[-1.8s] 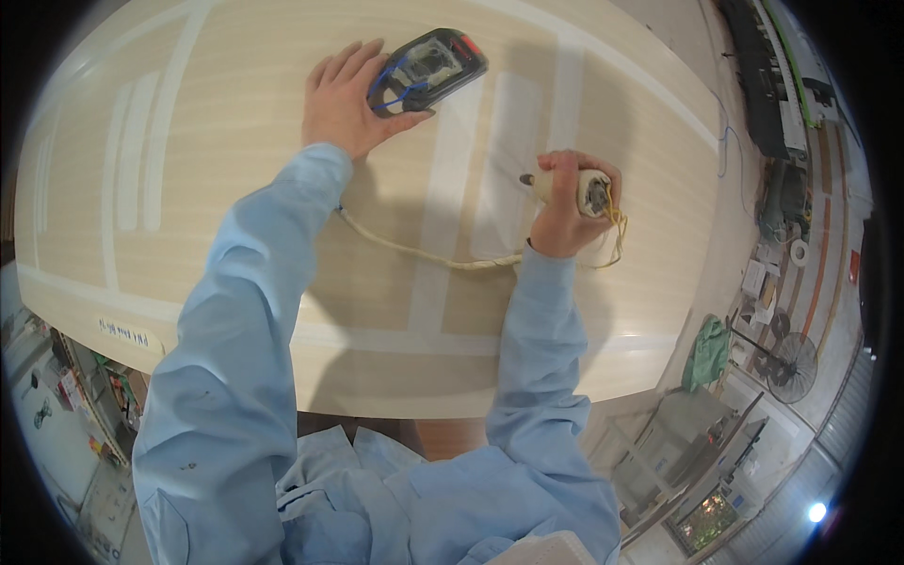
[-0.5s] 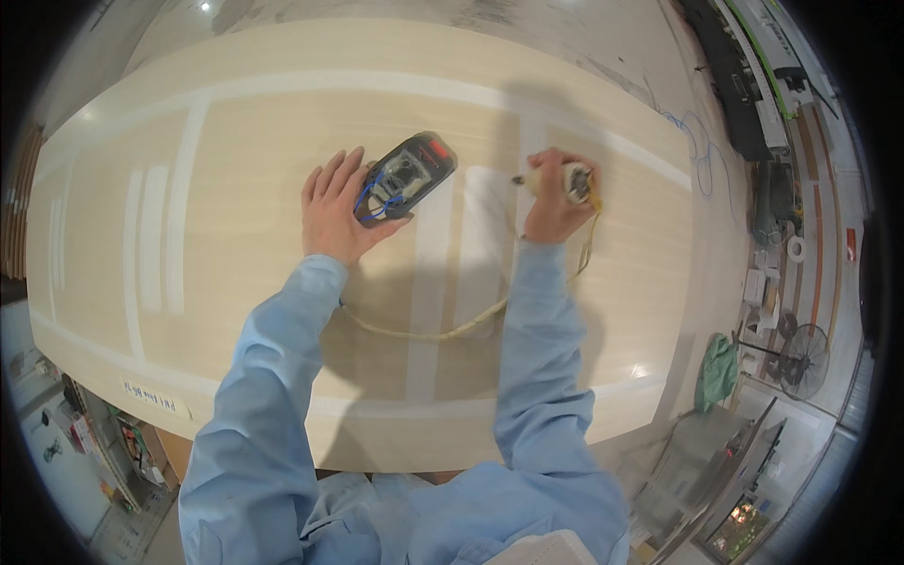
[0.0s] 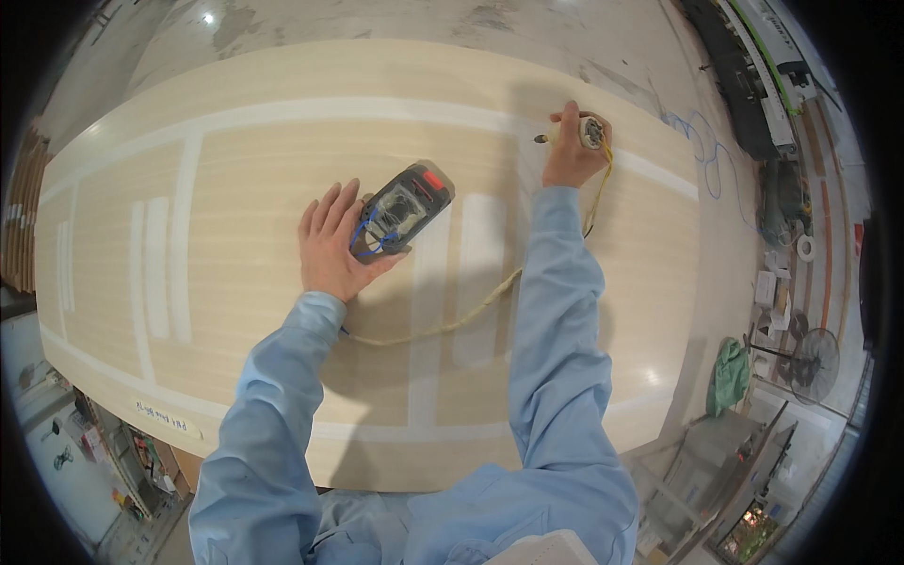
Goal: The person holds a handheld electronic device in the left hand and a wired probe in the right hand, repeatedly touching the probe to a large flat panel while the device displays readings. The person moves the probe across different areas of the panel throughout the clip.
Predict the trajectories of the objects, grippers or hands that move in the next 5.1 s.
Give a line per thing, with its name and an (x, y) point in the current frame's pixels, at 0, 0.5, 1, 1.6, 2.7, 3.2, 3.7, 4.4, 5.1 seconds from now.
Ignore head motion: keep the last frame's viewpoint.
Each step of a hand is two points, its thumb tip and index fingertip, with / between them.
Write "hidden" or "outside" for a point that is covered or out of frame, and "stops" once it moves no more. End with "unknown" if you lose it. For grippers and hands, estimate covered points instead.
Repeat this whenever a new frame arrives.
black battery-like device with red tab: (401, 212) (403, 212) (402, 212) (402, 210) (401, 211) (395, 271) (399, 270) (399, 267) (403, 275)
tape-wrapped wired probe tool: (579, 133) (572, 123) (574, 141) (567, 174) (621, 296) (575, 231) (565, 247) (562, 287) (569, 336)
left hand: (394, 253)/(361, 202) (396, 254)/(361, 204) (394, 251)/(360, 203) (393, 249)/(362, 200) (392, 255)/(366, 200) (385, 309)/(359, 256) (391, 310)/(361, 258) (386, 305)/(360, 252) (391, 311)/(368, 257)
right hand: (568, 103)/(577, 114) (561, 94)/(569, 103) (560, 113)/(572, 122) (553, 146)/(565, 153) (618, 263)/(626, 267) (563, 201)/(576, 210) (560, 220)/(571, 226) (554, 261)/(566, 266) (551, 306)/(564, 310)

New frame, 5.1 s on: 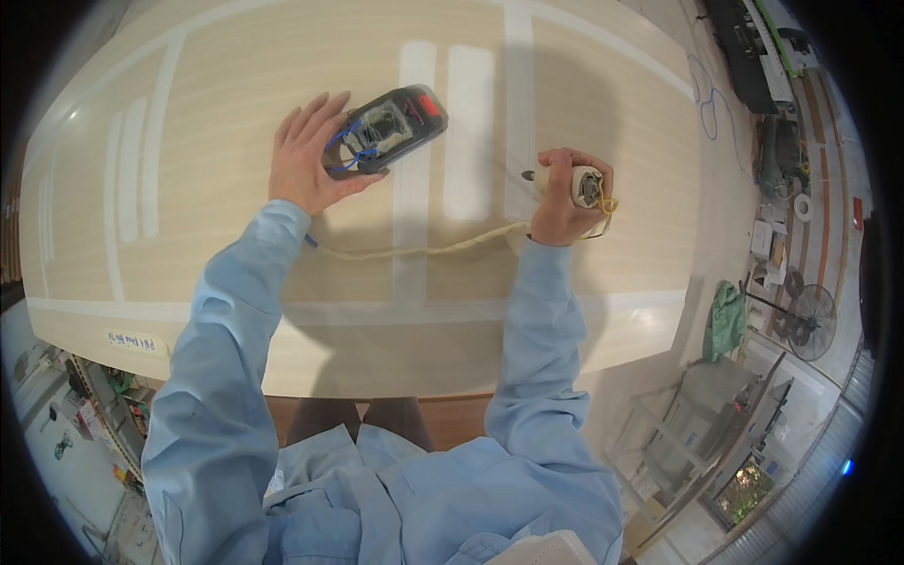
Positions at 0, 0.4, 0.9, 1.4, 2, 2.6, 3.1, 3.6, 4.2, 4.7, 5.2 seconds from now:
black battery-like device with red tab: (386, 131) (396, 151) (393, 140) (391, 139) (391, 138) (398, 39) (391, 23) (392, 27) stops
tape-wrapped wired probe tool: (572, 185) (564, 203) (567, 218) (568, 222) (577, 210) (584, 188) (574, 167) (574, 128) (584, 96) (566, 70) (571, 43)
left hand: (372, 173)/(347, 114) (375, 188)/(366, 125) (370, 176)/(362, 115) (367, 175)/(360, 113) (367, 176)/(356, 113) (401, 78)/(354, 32) (409, 55)/(345, 21) (408, 56)/(346, 22) (408, 60)/(348, 26) stops
right hand: (549, 150)/(563, 156) (553, 169)/(567, 175) (549, 186)/(564, 191) (557, 195)/(570, 200) (566, 183)/(579, 187) (570, 158)/(583, 164) (564, 135)/(576, 140) (558, 103)/(571, 107) (564, 69)/(577, 76) (551, 42)/(560, 49) (551, 20)/(565, 28)

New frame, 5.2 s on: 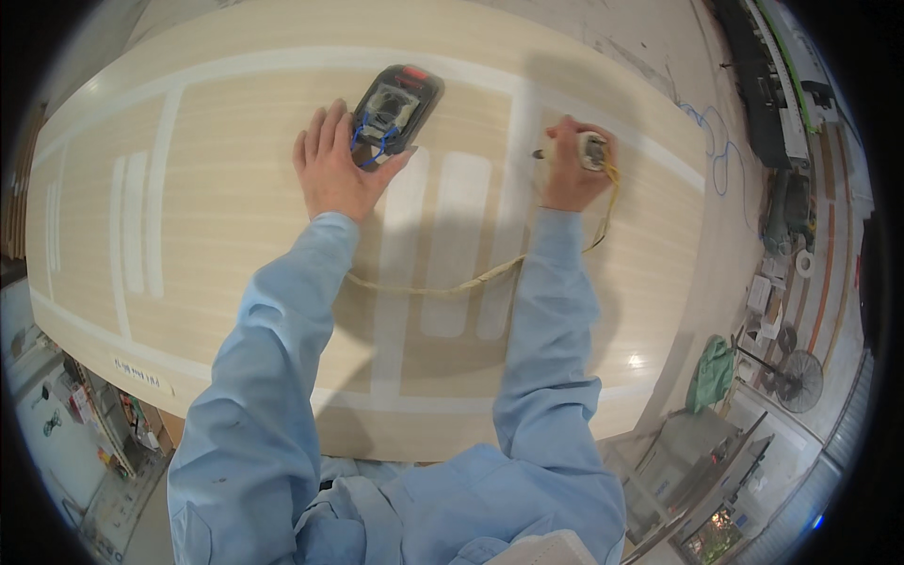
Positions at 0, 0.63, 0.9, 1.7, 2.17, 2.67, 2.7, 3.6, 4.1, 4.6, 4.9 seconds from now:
tape-wrapped wired probe tool: (579, 151) (590, 121) (590, 110) (577, 86) (590, 81) (561, 77) (564, 77) (597, 95) (610, 107) (623, 113) (613, 104)
right hand: (563, 122)/(577, 131) (565, 89)/(579, 100) (567, 78)/(579, 88) (564, 58)/(576, 70) (570, 51)/(582, 62) (543, 49)/(557, 58) (550, 50)/(564, 59) (581, 63)/(592, 74) (601, 77)/(611, 88) (609, 81)/(618, 93) (604, 75)/(613, 86)

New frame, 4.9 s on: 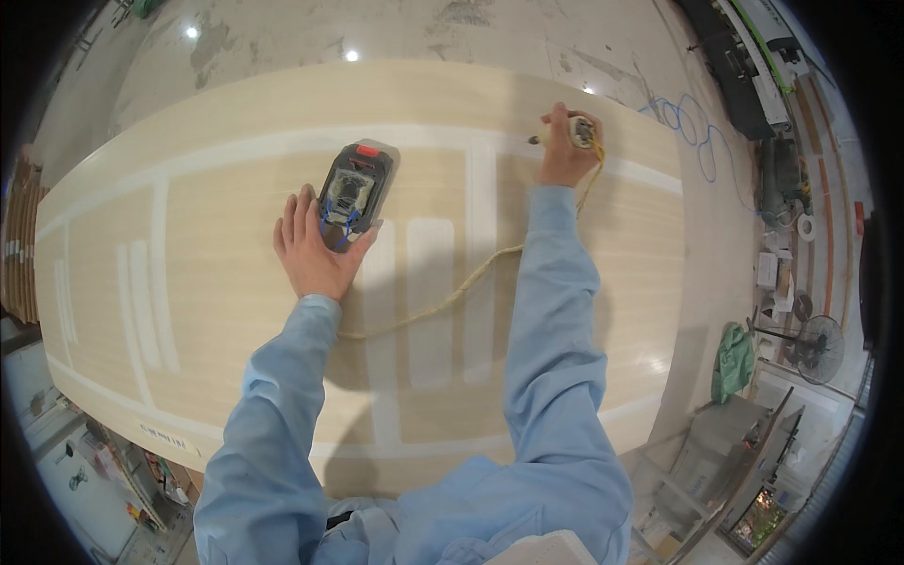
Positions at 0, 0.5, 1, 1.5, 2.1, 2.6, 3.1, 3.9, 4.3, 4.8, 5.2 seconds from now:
black battery-like device with red tab: (353, 195) (352, 194) (352, 194) (350, 194) (350, 187) (518, 282) (534, 283) stops
tape-wrapped wired probe tool: (571, 133) (595, 140) (609, 150) (616, 158) (650, 421) (582, 499) (568, 456) (574, 454) (579, 451) (591, 453) (592, 448)
left hand: (370, 230)/(314, 192) (372, 229)/(314, 196) (369, 229)/(312, 194) (367, 229)/(312, 191) (368, 224)/(319, 189) (495, 309)/(487, 254) (539, 303)/(514, 249) unknown
right hand: (556, 104)/(568, 113) (587, 114)/(595, 124) (598, 122)/(607, 132) (611, 129)/(619, 140) (675, 416)/(676, 411) (594, 491)/(601, 491) (572, 439)/(581, 444) (578, 434)/(588, 440) (583, 432)/(591, 438) (592, 432)/(599, 440) (598, 430)/(604, 436)

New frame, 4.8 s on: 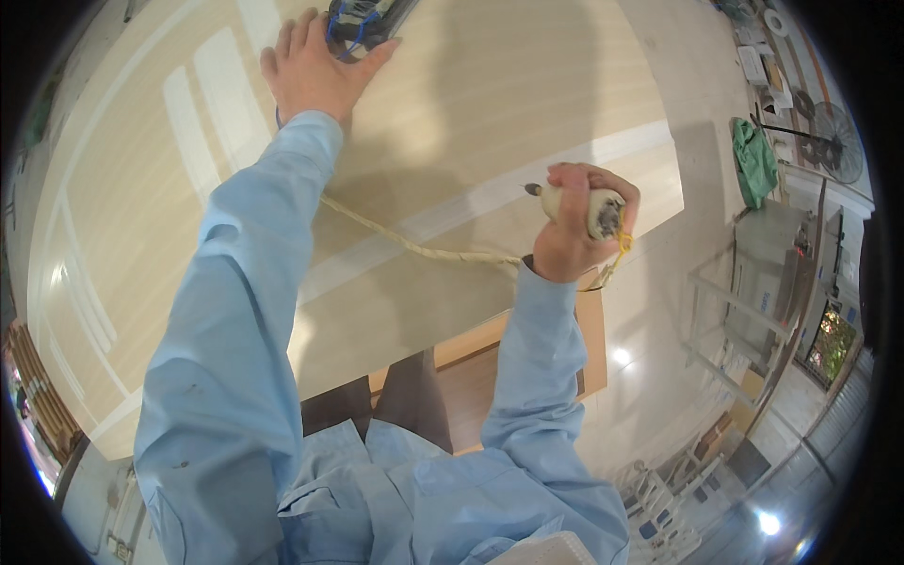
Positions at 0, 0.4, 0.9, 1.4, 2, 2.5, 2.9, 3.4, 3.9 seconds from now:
tape-wrapped wired probe tool: (583, 206) (586, 204) (586, 181) (615, 194) (616, 182) (641, 183) (647, 182) (643, 165) (649, 174)
left hand: (394, 48)/(317, 11) (393, 49)/(316, 12) (391, 49)/(317, 13) (385, 50)/(315, 13) (388, 50)/(315, 14) (382, 51)/(311, 16) stops
right hand: (563, 167)/(584, 179) (576, 167)/(595, 177) (578, 149)/(596, 155) (605, 157)/(621, 167) (613, 151)/(628, 159) (633, 148)/(646, 156) (637, 147)/(650, 155) (642, 138)/(654, 145) (643, 138)/(655, 148)

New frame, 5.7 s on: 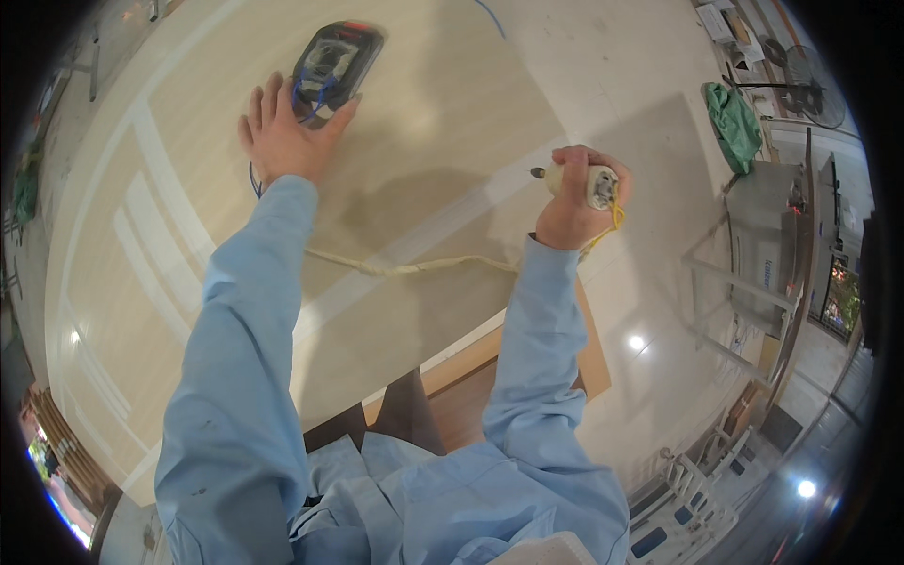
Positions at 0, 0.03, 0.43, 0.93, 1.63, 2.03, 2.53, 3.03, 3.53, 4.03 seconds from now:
black battery-like device with red tab: (336, 72) (337, 72) (332, 72) (333, 70) (331, 68) (331, 67) (330, 65) (337, 62) (295, 206) (279, 242)
tape-wrapped wired probe tool: (583, 184) (578, 177) (594, 171) (587, 158) (610, 163) (611, 143) (625, 151) (661, 199) (681, 354) (783, 202)
right hand: (565, 147)/(581, 155) (566, 144)/(581, 152) (583, 140)/(598, 148) (579, 126)/(591, 131) (606, 128)/(616, 137) (603, 110)/(616, 122) (616, 118)/(631, 129) (701, 194)/(694, 188) (721, 355)/(711, 342) (831, 237)/(832, 202)

